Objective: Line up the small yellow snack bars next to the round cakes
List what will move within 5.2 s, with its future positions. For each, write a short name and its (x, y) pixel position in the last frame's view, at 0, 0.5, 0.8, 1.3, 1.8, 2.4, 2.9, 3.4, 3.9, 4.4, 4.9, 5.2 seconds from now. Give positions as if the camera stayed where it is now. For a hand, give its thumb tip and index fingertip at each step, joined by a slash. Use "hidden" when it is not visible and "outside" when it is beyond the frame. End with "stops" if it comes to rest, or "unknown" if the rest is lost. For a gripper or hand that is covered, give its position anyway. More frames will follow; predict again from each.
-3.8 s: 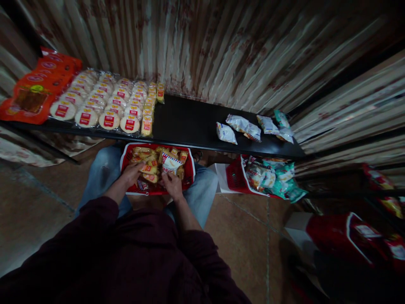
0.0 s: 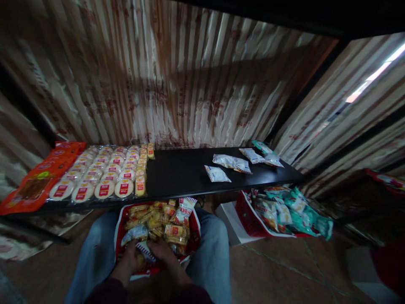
white and blue snack packet: (138, 239) (141, 246) (143, 242) (142, 232) (143, 222) (139, 224) (129, 234) (127, 243) (127, 243) (127, 243) hidden hidden

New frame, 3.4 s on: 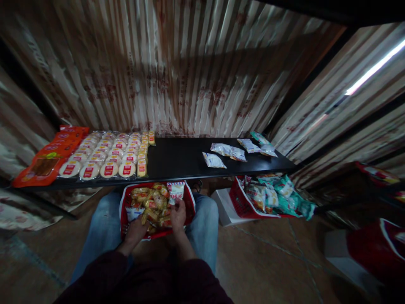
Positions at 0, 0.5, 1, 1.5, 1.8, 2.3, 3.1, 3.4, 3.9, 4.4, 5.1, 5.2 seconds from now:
small yellow snack bar: hidden hidden hidden hidden (154, 207) (149, 209) (150, 210) (153, 210) (151, 208) (151, 208) (148, 214) (147, 215)
right hand: (174, 206)/(175, 201) (174, 205)/(173, 199) (177, 205)/(175, 199) (156, 214)/(155, 205) (164, 210)/(163, 202) (157, 212)/(154, 205) (154, 210)/(156, 202) stops

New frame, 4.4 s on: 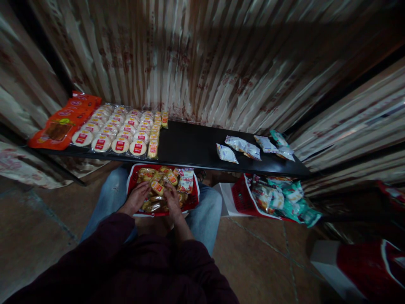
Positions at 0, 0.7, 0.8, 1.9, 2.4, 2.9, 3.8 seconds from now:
small yellow snack bar: (158, 188) (154, 194) (154, 194) (151, 193) (150, 193) (151, 192) (160, 186)

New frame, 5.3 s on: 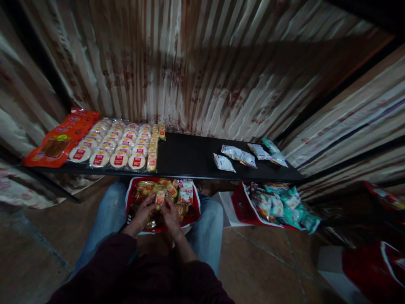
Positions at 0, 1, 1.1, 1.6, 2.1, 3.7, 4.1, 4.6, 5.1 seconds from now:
small yellow snack bar: (160, 198) (173, 168) (173, 164) (173, 156) (169, 148) (165, 137) stops
left hand: (158, 203)/(157, 195) (172, 171)/(172, 168) (172, 168)/(171, 165) (173, 162)/(173, 157) (172, 155)/(173, 152) (170, 142)/(172, 139) stops
right hand: (161, 204)/(162, 197) (174, 175)/(174, 169) (175, 170)/(175, 164) (175, 161)/(174, 157) (173, 154)/(171, 152) (168, 145)/(166, 141) stops

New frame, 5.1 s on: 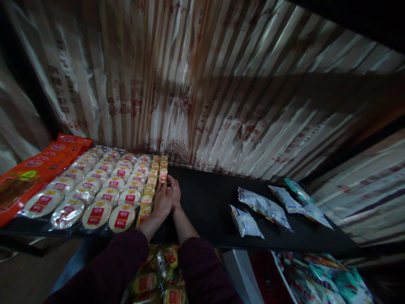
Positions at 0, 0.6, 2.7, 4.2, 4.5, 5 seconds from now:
small yellow snack bar: hidden hidden (144, 292) outside outside outside
right hand: (167, 187)/(166, 176) (169, 193)/(168, 181) (152, 302)/(156, 278) outside outside outside

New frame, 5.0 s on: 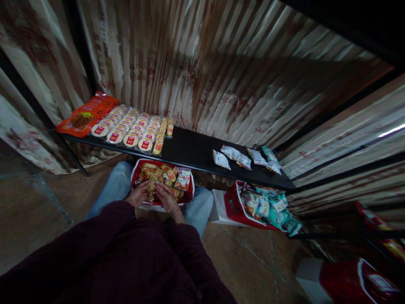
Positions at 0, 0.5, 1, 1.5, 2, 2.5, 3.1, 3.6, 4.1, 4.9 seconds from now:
small yellow snack bar: (152, 187) (155, 184) (159, 183) (164, 182) (166, 180) (171, 171) (176, 158) (178, 150) (177, 144) (175, 140)
left hand: (149, 186)/(150, 181) (152, 189)/(154, 182) (157, 190)/(156, 184) (158, 190)/(160, 185) (161, 188)/(163, 182) (165, 180)/(168, 173) (170, 167)/(174, 161) (171, 159)/(175, 151) (173, 154)/(175, 148) (175, 147)/(176, 145)
right hand: (160, 190)/(159, 184) (158, 190)/(158, 186) (157, 189)/(157, 184) (162, 188)/(164, 181) (167, 185)/(169, 179) (171, 178)/(172, 172) (177, 166)/(178, 160) (179, 158)/(179, 153) (180, 152)/(179, 147) (178, 148)/(176, 145)

